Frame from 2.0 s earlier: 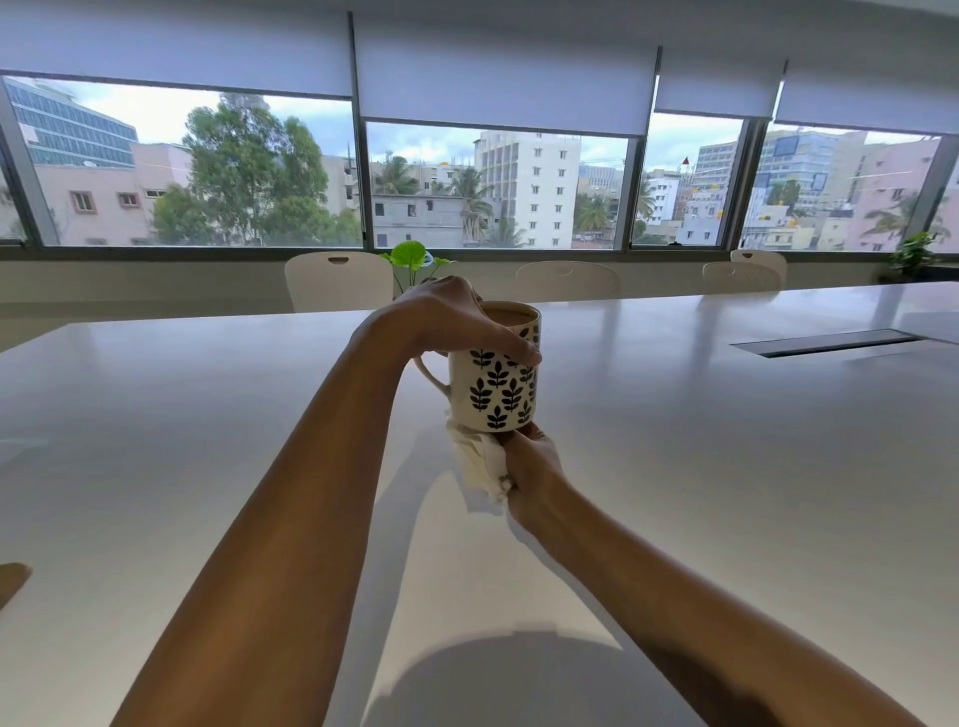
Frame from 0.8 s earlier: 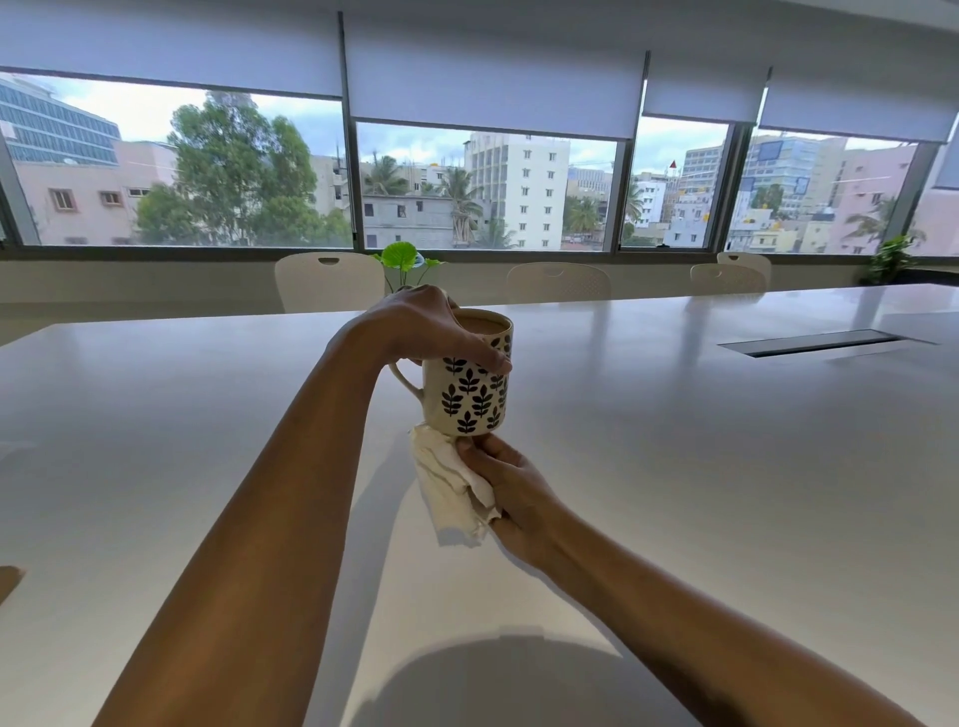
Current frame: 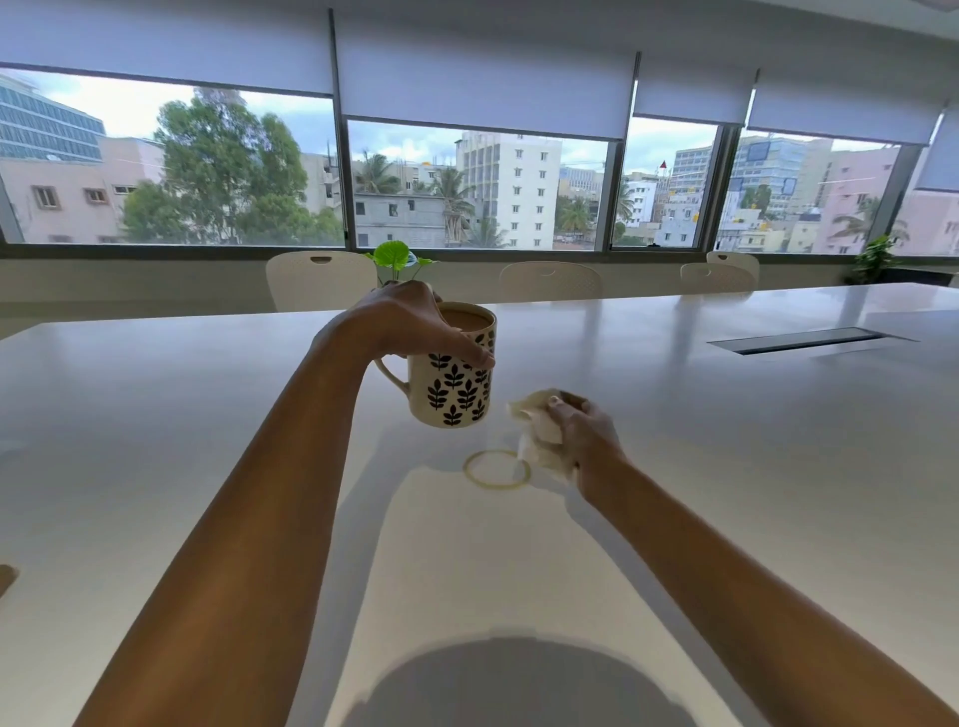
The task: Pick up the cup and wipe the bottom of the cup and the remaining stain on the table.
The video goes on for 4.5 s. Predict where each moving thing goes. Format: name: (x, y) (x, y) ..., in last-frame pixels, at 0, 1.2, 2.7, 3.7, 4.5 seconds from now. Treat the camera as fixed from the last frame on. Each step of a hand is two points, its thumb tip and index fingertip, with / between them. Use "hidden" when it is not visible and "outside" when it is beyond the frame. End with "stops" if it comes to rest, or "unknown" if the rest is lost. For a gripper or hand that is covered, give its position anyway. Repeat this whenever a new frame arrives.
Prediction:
cream mug with black leaf pattern: (451, 369) (422, 388) (417, 376) (404, 374) (366, 384)
crumpled white tissue: (539, 432) (544, 439) (504, 474) (404, 449) (443, 499)
left hand: (495, 355)/(452, 338) (459, 377)/(424, 352) (457, 361)/(421, 336) (440, 362)/(406, 340) (410, 370)/(375, 342)
right hand: (551, 403)/(546, 394) (545, 447)/(548, 423) (531, 445)/(517, 419) (401, 443)/(402, 428) (456, 539)/(433, 496)

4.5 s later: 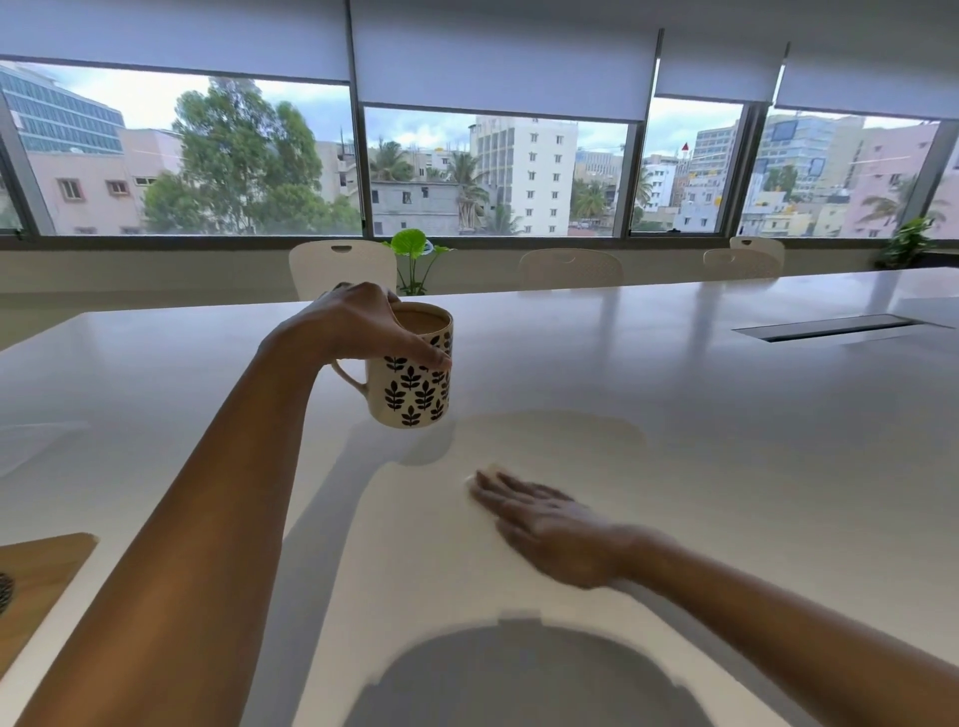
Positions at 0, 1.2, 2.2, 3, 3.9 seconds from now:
cream mug with black leaf pattern: (409, 369) (429, 393) (516, 396) (539, 408) (530, 405)
crumpled white tissue: (479, 480) (581, 407) (651, 375) (660, 384) (638, 377)
left hand: (450, 355)/(413, 329) (467, 383)/(432, 357) (554, 388)/(516, 359) (577, 399)/(536, 371) (583, 356)/(557, 327)
right hand: (493, 516)/(468, 476) (585, 417)/(581, 395) (667, 385)/(646, 356) (671, 388)/(658, 358) (652, 378)/(632, 359)

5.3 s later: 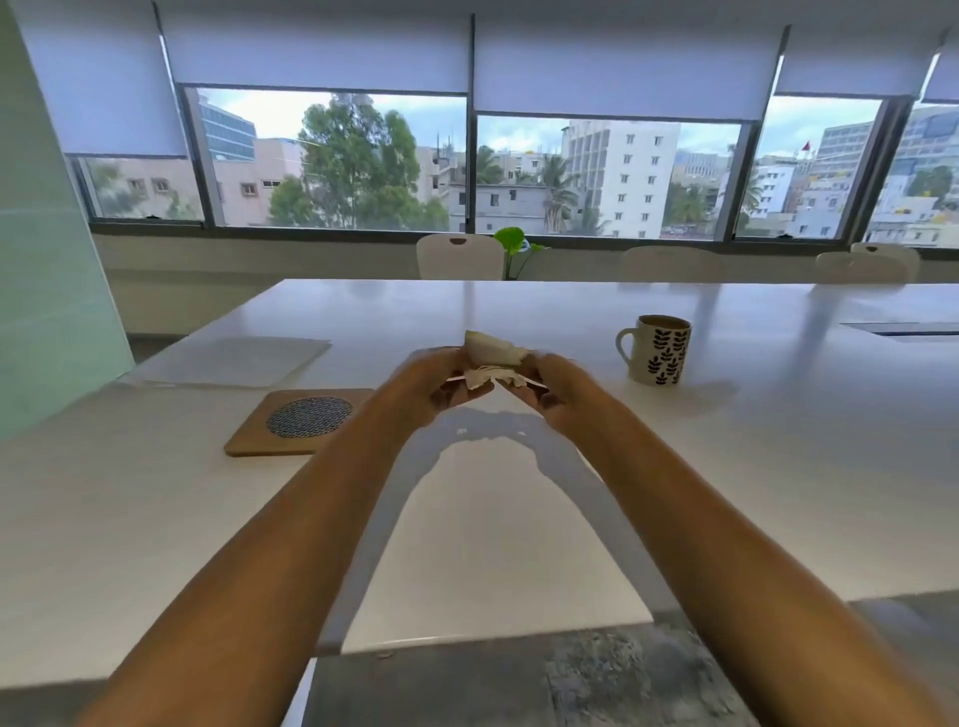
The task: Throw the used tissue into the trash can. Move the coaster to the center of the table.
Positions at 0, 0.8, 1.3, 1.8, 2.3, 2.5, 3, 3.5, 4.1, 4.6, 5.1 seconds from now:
crumpled white tissue: (493, 361) (121, 440) outside outside outside outside outside outside hidden hidden hidden
left hand: (479, 359)/(484, 360) (108, 449)/(123, 422) outside outside outside outside outside outside outside outside/(12, 357) (200, 395)/(219, 396)
right hand: (513, 369)/(508, 360) (155, 433)/(160, 411) outside outside outside outside outside outside outside (139, 323)/(168, 327) (356, 394)/(371, 396)

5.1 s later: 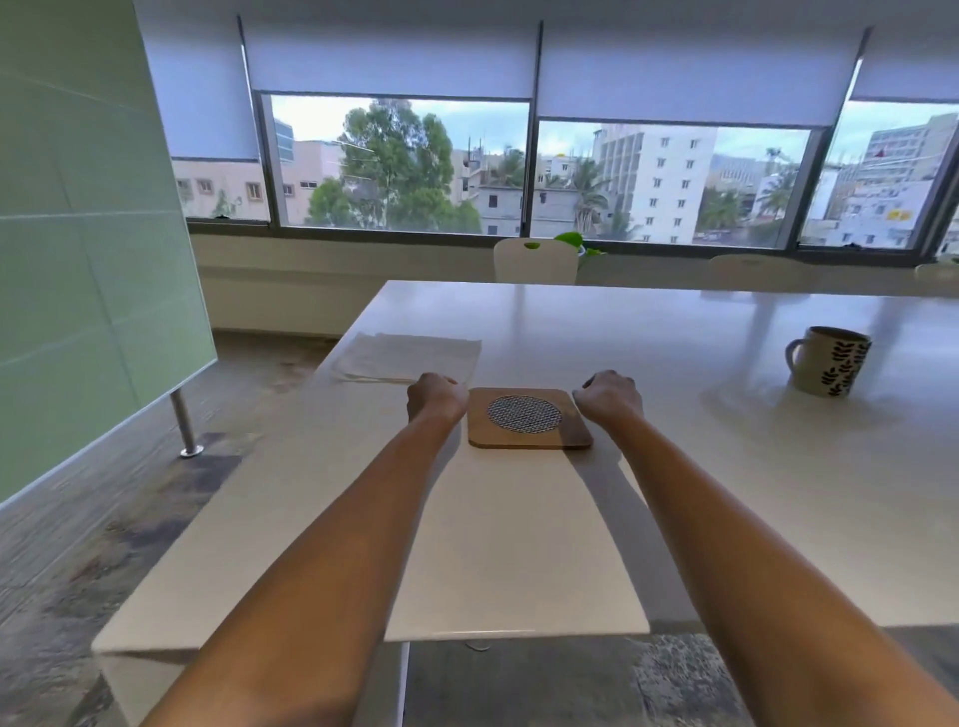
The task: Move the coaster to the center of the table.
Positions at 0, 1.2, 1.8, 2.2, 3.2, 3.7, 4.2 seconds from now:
square wooden coaster with mesh center: (524, 415) (526, 414) (528, 400) (563, 382) (756, 418) (763, 434) (769, 437)
left hand: (455, 388)/(459, 390) (468, 409)/(473, 405) (475, 405)/(477, 400) (502, 381)/(509, 376) (705, 421)/(712, 424) (719, 437)/(706, 432) (733, 456)/(722, 449)
right hand: (585, 393)/(588, 396) (579, 418)/(582, 415) (568, 397)/(579, 403) (608, 384)/(613, 392) (792, 413)/(798, 421) (805, 428)/(797, 432) (800, 430)/(798, 430)

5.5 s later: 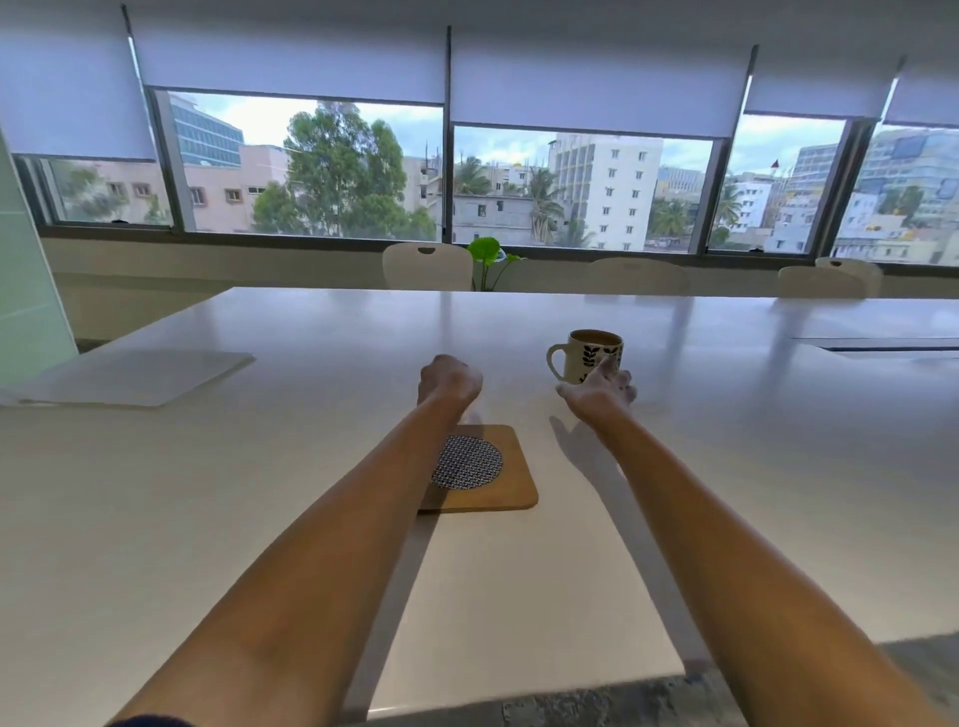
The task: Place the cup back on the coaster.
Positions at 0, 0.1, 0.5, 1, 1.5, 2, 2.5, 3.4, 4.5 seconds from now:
cream mug with black leaf pattern: (592, 358) (592, 358) (592, 358) (592, 368) (591, 358) (546, 340) (485, 382) (460, 426) (461, 427)
left hand: (466, 375)/(468, 382) (483, 363)/(490, 370) (533, 335)/(535, 354) (558, 334)/(566, 358) (553, 330)/(562, 348) (501, 306)/(513, 325) (434, 345)/(447, 365) (405, 385)/(417, 409) (398, 382)/(403, 400)
right hand: (563, 382)/(607, 357) (568, 368)/(615, 348) (572, 360)/(633, 334) (573, 375)/(597, 350) (574, 360)/(607, 333) (527, 338)/(564, 311) (458, 377)/(511, 345) (428, 425)/(487, 384) (445, 434)/(487, 384)

